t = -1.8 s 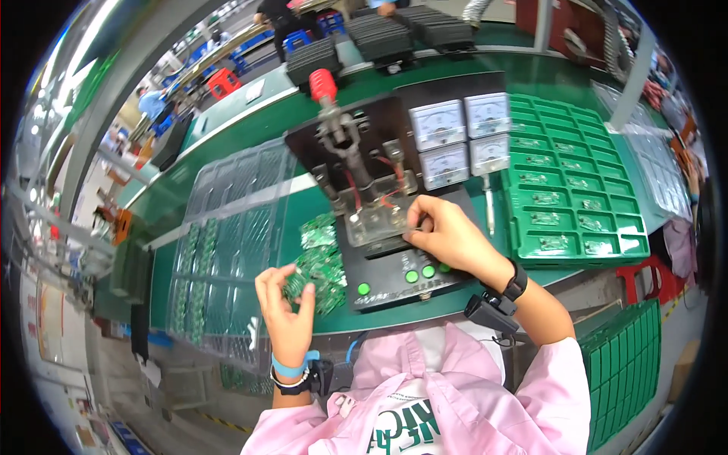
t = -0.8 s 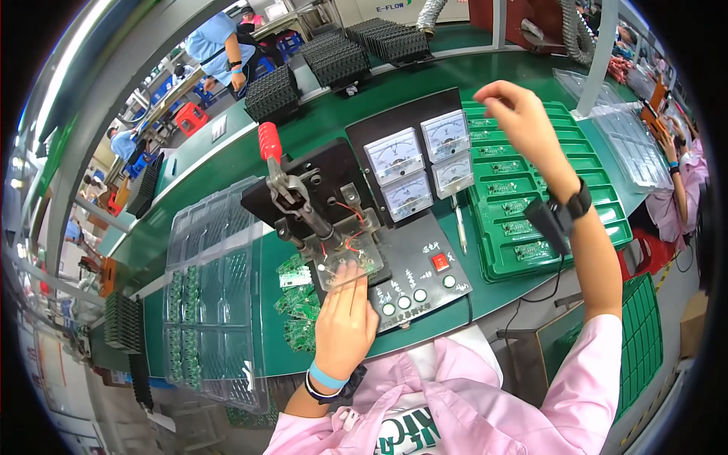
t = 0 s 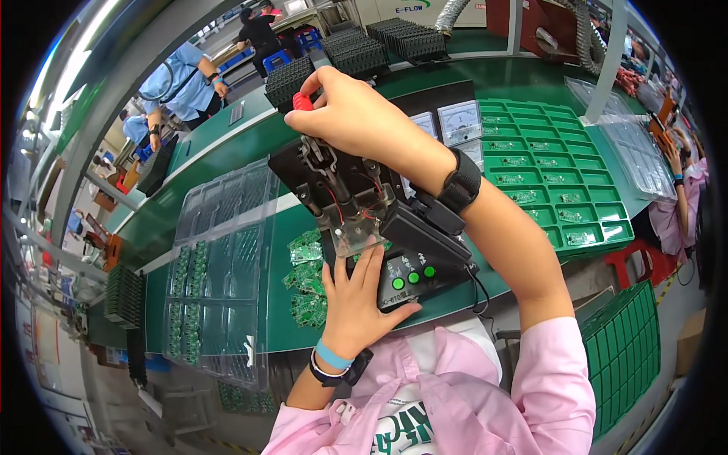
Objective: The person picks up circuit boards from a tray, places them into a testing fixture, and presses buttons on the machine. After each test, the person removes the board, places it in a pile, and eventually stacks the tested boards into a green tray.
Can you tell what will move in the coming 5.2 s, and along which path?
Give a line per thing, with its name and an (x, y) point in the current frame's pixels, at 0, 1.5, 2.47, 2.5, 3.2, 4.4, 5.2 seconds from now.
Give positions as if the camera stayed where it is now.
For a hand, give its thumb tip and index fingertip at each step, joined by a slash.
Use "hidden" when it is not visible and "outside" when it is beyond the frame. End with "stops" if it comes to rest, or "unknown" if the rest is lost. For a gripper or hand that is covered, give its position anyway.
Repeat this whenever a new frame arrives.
red toggle clamp handle: (303, 105) (305, 108) (305, 108) (305, 108) (305, 108) (339, 148) (300, 110)
small green circuit board: (362, 243) (372, 246) (381, 248) (379, 248) (425, 223) hidden hidden
small green circuit board: hidden hidden (329, 298) (338, 293) (375, 253) (359, 250) (359, 250)
left hand: (415, 308)/(379, 250) (362, 311)/(340, 256) (330, 313)/(319, 301) (336, 309)/(326, 296) (371, 268)/(369, 256) (366, 195)/(312, 120) (349, 303)/(336, 259)
right hand: (292, 121)/(312, 92) (402, 265)/(389, 236) (394, 250)/(394, 231) (394, 250)/(394, 231) (436, 234)/(438, 221) (513, 150)/(506, 135) (425, 308)/(412, 292)

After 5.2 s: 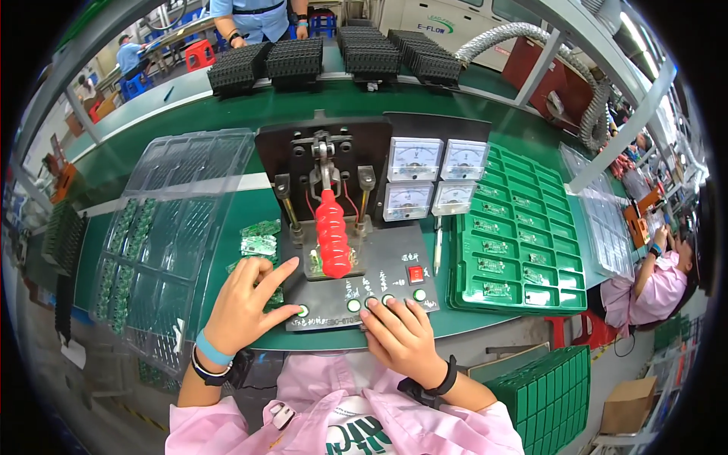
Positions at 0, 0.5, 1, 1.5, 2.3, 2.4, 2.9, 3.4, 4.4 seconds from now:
red toggle clamp handle: (332, 235) (332, 235) (332, 235) (332, 235) (332, 235) (332, 235) (279, 74) (302, 235) (288, 177)
small green circuit board: (328, 263) (328, 263) (328, 263) (333, 264) (533, 172) (528, 159) hidden hidden hidden
small green circuit board: hidden hidden hidden (254, 307) (321, 261) (318, 261) (337, 263) stops
left hand: (297, 310)/(295, 261) (305, 314)/(302, 265) (251, 324)/(241, 302) (253, 315)/(248, 302) (347, 298)/(348, 268) (342, 307)/(343, 276) (345, 216)/(308, 109) (293, 319)/(294, 285) (300, 318)/(286, 271)
right hand: (373, 331)/(364, 313) (366, 303)/(369, 262) (382, 132)/(400, 99) (348, 261)/(358, 244) (533, 175)/(535, 169) (532, 160)/(532, 156) (530, 170)/(533, 160) (365, 363)/(355, 329) (300, 150)/(317, 77)

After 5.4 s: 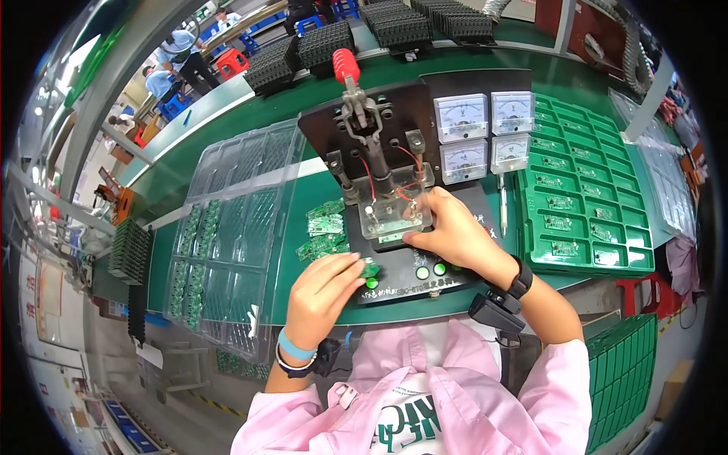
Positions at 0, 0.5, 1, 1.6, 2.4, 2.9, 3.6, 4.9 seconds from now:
red toggle clamp handle: (346, 66) (346, 66) (346, 66) (370, 206) (377, 208) (376, 84) (349, 68) (349, 68)
small green circuit board: (397, 234) (537, 198) (572, 133) (584, 134) hidden hidden hidden hidden
small green circuit board: (367, 268) (389, 228) (385, 234) (399, 232) (399, 232) (399, 232) (401, 232) (575, 195)
small green circuit board: hidden hidden hidden hidden hidden hidden (328, 277) (401, 236)
left hand: (358, 279)/(356, 262) (401, 263)/(399, 233) (409, 314)/(389, 259) (407, 292)/(375, 218) (381, 278)/(368, 222) (365, 285)/(352, 244) (320, 290)/(318, 275) (437, 289)/(413, 239)
right hand: (408, 237)/(412, 215) (542, 204)/(551, 196) (587, 131)/(584, 127) (494, 255)/(487, 246) (443, 299)/(434, 282) (337, 125)/(318, 21) (432, 234)/(433, 219) (587, 195)/(591, 186)

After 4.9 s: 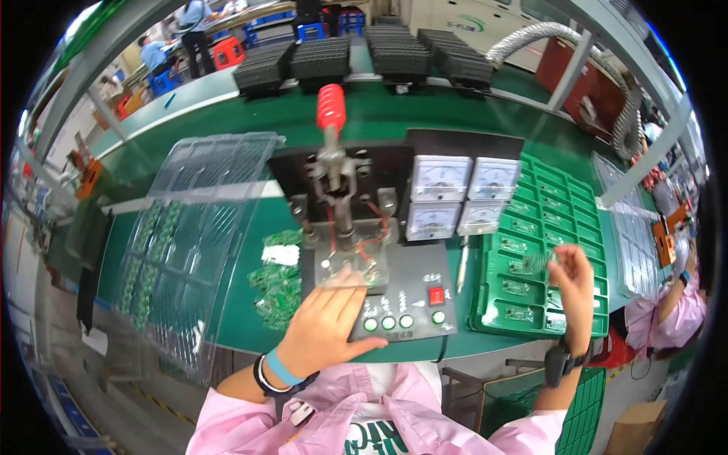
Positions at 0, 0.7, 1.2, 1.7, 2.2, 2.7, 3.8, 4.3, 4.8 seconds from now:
small green circuit board: (353, 280) (343, 282) (343, 282) (343, 282) (343, 282) (343, 282) (361, 274) (526, 276) (586, 213)
small green circuit board: hidden hidden hidden hidden hidden (259, 296) (320, 318) (349, 272) (340, 282)
left hand: (381, 338)/(364, 286) (363, 237)/(320, 121) (323, 328)/(323, 296) (320, 317)/(317, 280) (326, 330)/(324, 277) (264, 309)/(263, 296) (310, 321)/(319, 304) (360, 317)/(365, 287) (379, 336)/(358, 284)
right hand: (549, 261)/(555, 252) (550, 188)/(551, 174) (399, 353)/(384, 334) (385, 342)/(375, 324) (352, 289)/(353, 243) (427, 217)/(427, 207) (378, 275)/(383, 258) (536, 284)/(543, 276) (595, 223)/(597, 216)

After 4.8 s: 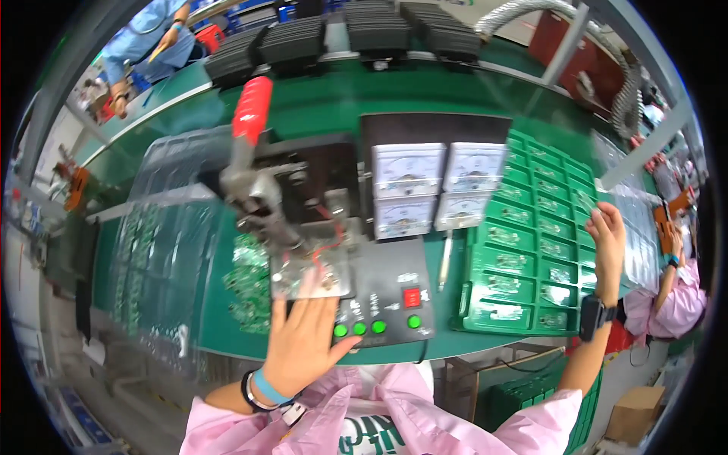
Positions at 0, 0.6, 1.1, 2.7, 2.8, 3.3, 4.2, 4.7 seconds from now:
small green circuit board: (313, 284) (305, 283) (332, 264) (315, 286) (315, 286) (305, 286) (325, 279) (322, 280)
left hand: (356, 339)/(332, 286) (357, 349)/(333, 277) (376, 328)/(348, 271) (358, 332)/(341, 287) (358, 332)/(342, 288) (348, 333)/(337, 292) (360, 341)/(352, 309) (341, 346)/(339, 333)
right hand: (595, 212)/(597, 204) (594, 183)/(605, 177) unknown

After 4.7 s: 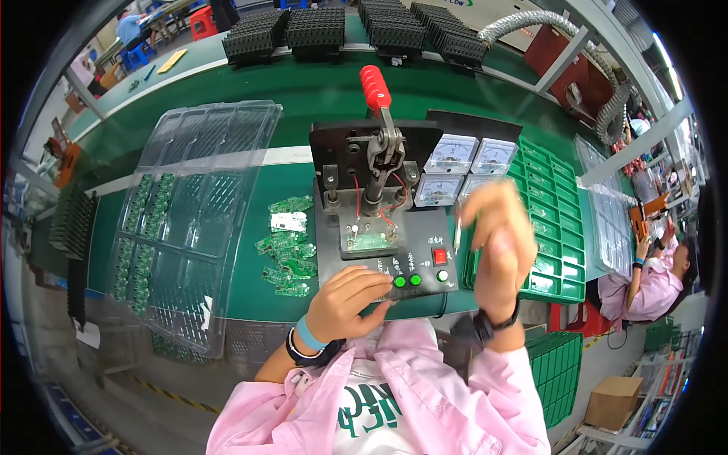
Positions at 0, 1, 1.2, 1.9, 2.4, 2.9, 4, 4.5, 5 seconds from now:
red toggle clamp handle: (374, 89) (374, 89) (374, 89) (383, 87) (391, 85) (391, 85) (391, 85) (366, 227) (338, 228)
small green circuit board: (369, 241) (369, 241) (369, 241) (369, 241) (369, 241) (384, 236) (570, 291) (581, 292) (581, 292)
small green circuit board: hidden hidden hidden hidden hidden (279, 274) (388, 242) stops
left hand: (385, 300)/(387, 287) (333, 291)/(331, 241) (343, 286)/(342, 235) (306, 282)/(302, 250) (280, 282)/(284, 266) (267, 285)/(273, 269) (368, 297)/(371, 251) (397, 297)/(411, 277) (324, 292)/(315, 259)
right hand: (480, 226)/(472, 231) (398, 304)/(393, 286) (398, 302)/(393, 284) (408, 45)/outside (403, 250)/(403, 239) (393, 244)/(400, 233) (581, 289)/(585, 283) (496, 281)/(505, 267) (405, 308)/(404, 295)

